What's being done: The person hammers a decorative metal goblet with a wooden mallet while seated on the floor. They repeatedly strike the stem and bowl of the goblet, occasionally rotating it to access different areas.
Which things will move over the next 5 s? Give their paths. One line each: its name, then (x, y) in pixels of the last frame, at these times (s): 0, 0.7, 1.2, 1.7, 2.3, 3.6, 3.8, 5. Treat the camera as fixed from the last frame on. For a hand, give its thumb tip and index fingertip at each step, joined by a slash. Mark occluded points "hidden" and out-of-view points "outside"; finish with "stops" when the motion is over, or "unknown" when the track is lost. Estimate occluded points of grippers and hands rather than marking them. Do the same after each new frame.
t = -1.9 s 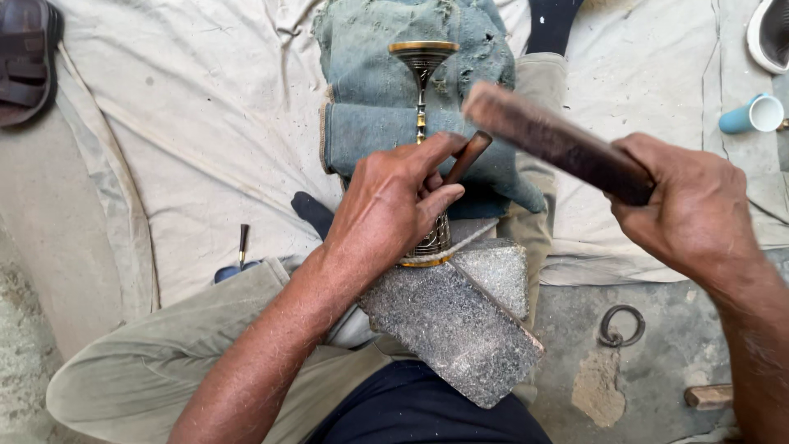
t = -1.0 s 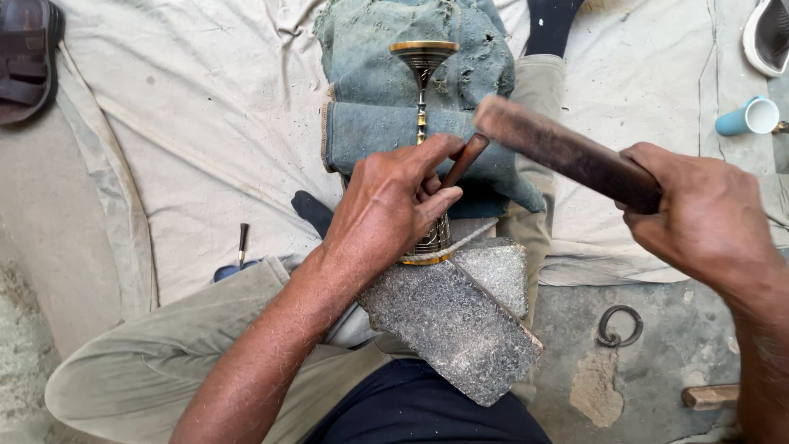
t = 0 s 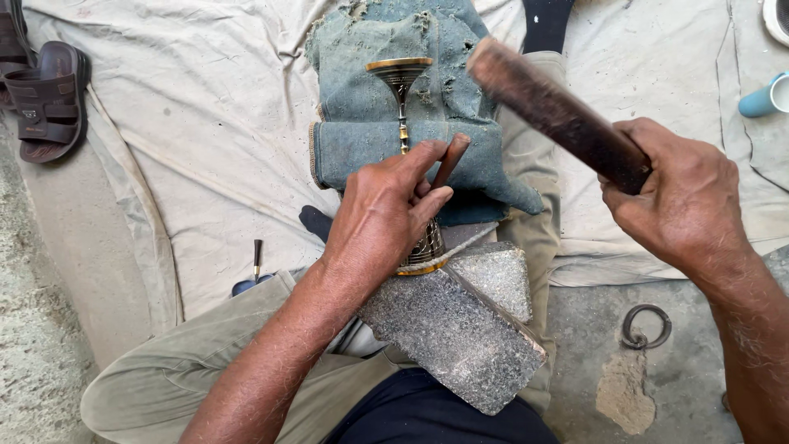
dark wooden mallet stick: (561, 116) (548, 136) (577, 101) (589, 92) (605, 147) (552, 222) (552, 225) (599, 106)
small wooden-handled chisel: (450, 162) (452, 159) (452, 158) (453, 158) (445, 169) (387, 204) (399, 196) (410, 190)
left hand: (448, 197)/(447, 147) (452, 197)/(448, 150) (451, 194)/(445, 145) (455, 191)/(447, 142) (443, 199)/(445, 145) (394, 238)/(388, 189) (406, 232)/(400, 187) (420, 225)/(404, 173)
right hand: (607, 180)/(609, 159) (611, 191)/(607, 178) (619, 177)/(616, 160) (616, 181)/(613, 160) (599, 215)/(610, 193) (505, 227)/(519, 202) (507, 230)/(516, 204) (721, 86)/(661, 57)

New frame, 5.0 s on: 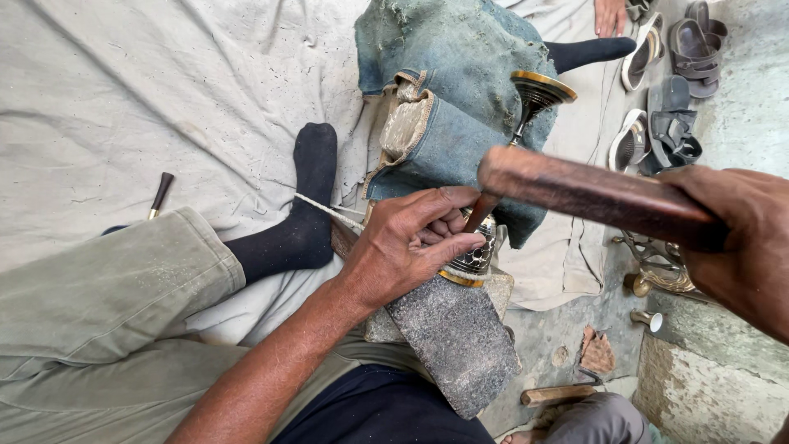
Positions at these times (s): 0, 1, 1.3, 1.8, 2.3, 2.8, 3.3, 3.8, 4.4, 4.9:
dark wooden mallet stick: (604, 199) (616, 199) (613, 193) (622, 172) (699, 127) (625, 168) (654, 153) (640, 179) (768, 168) (650, 167)
right hand: (683, 223)/(662, 190) (677, 232)/(683, 209) (691, 233)/(686, 207) (676, 223)/(684, 187) (687, 223)/(688, 190) (668, 212)/(673, 179) (679, 216)/(681, 192) (675, 226)/(675, 205) (695, 215)/(715, 185) (678, 235)/(696, 217)

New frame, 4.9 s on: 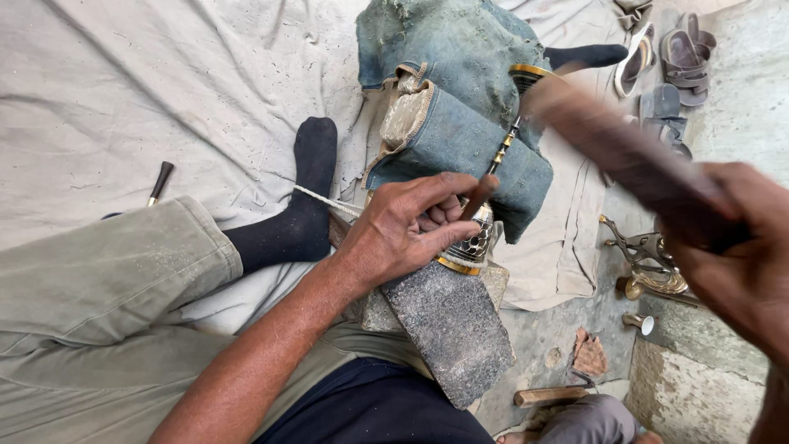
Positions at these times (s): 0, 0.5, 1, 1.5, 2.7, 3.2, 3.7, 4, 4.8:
dark wooden mallet stick: (637, 164) (763, 183) (715, 226) (620, 209) (616, 225) (689, 180) (628, 220) (621, 214) (640, 215)
small wooden-handled chisel: (478, 199) (491, 186) (510, 205) (515, 209) stops
left hand: (472, 235)/(477, 184) (490, 224)/(495, 172) (501, 241)/(522, 192) (499, 244)/(525, 193) (502, 240)/(532, 192) (501, 244)/(532, 191) (497, 243)/(524, 195) (505, 240)/(529, 192) (497, 243)/(523, 197)
right hand: (665, 229)/(682, 211) (671, 220)/(703, 204) (650, 234)/(679, 204) (643, 264)/(644, 241) (632, 252)/(641, 228) (623, 243)/(644, 222) (621, 255)/(635, 233) (623, 245)/(639, 220) (626, 258)/(636, 230)

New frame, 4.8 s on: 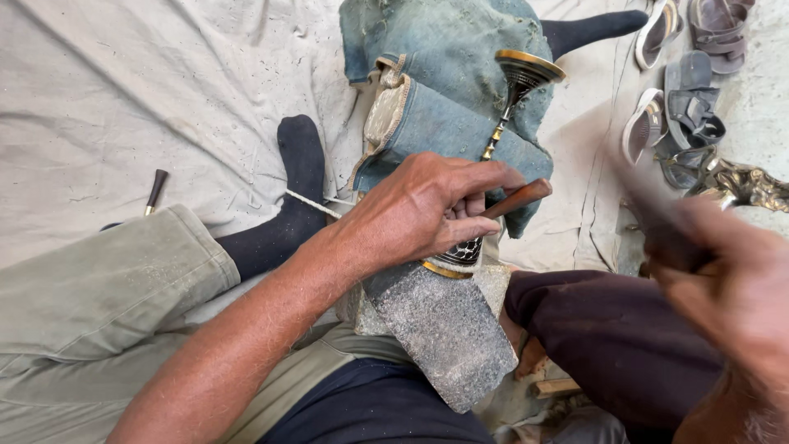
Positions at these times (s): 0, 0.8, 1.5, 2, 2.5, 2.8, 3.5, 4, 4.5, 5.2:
dark wooden mallet stick: (653, 203) (606, 195) (710, 175) (657, 210) (662, 206) (628, 219) (628, 328) (659, 255) (574, 177) (651, 170)
small wooden-handled chisel: (515, 201) (505, 208) (507, 209) (512, 212) (510, 209) (506, 216) (390, 285) (477, 181) (492, 191) (500, 192)
left hand: (493, 241)/(519, 191) (495, 241)/(529, 192) (488, 238)/(515, 186) (495, 241)/(520, 185) (492, 241)/(523, 184) (492, 243)/(520, 194) (416, 304)/(423, 262) (472, 218)/(485, 164) (482, 223)/(498, 168) (484, 228)/(512, 170)
right hand: (638, 250)/(649, 220) (642, 242)/(653, 207) (611, 259)/(634, 240) (634, 250)/(666, 200) (639, 261)/(688, 200) (630, 272)/(657, 224) (497, 291)/(530, 282) (574, 269)/(604, 245) (612, 234)/(614, 210) (608, 237)/(619, 211)

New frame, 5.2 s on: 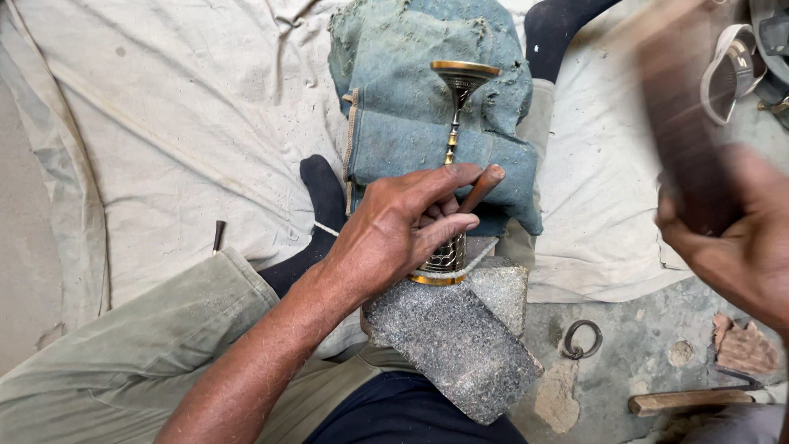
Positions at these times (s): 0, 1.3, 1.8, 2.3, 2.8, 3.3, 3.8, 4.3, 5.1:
dark wooden mallet stick: (684, 130) (603, 178) (706, 125) (718, 130) (608, 179) (612, 175) (614, 184) (630, 182) (744, 122)
small wooden-handled chisel: (480, 190) (490, 192) (493, 189) (491, 189) (491, 193) (489, 187) (488, 191) (493, 195) (494, 181)
left hand: (472, 230)/(486, 166) (476, 229)/(497, 173) (477, 230)/(496, 173) (479, 225)/(499, 167) (480, 228)/(496, 170) (480, 224)/(494, 169) (476, 229)/(498, 167) (479, 232)/(501, 171) (484, 217)/(499, 160)
right hand: (648, 217)/(654, 185) (639, 220)/(637, 200) (637, 213)/(648, 178) (641, 222)/(664, 196) (656, 228)/(658, 201) (653, 220)/(651, 205) (671, 216)/(668, 198) (671, 230)/(672, 221) (653, 210)/(676, 172)

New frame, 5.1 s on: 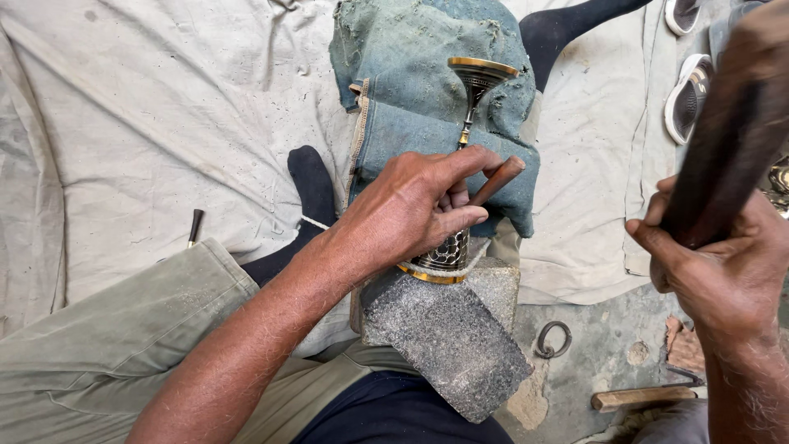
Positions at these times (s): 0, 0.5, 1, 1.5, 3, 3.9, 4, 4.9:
dark wooden mallet stick: (730, 142) (638, 225) (529, 376) (529, 376) (529, 376) (529, 376) (527, 323) (686, 258)
small wooden-handled chisel: (494, 184) (390, 187) (384, 212) (393, 208) (398, 258) (382, 270) (381, 231) (431, 205)
black and gold engraved metal goblet: (462, 148) (462, 148) (449, 172) stops
left hand: (483, 219)/(501, 163) (405, 220)/(394, 166) (411, 268)/(393, 198) (437, 263)/(397, 193) (409, 278)/(427, 254) (393, 274)/(401, 258) (400, 247)/(394, 228) (440, 230)/(441, 185)
right hand: (637, 219)/(659, 185) (570, 258)/(591, 235) (504, 279)/(498, 264) (448, 264)/(452, 217) (437, 228)/(447, 197) (498, 297)/(502, 262) (469, 325)/(488, 275) (532, 301)/(551, 276)

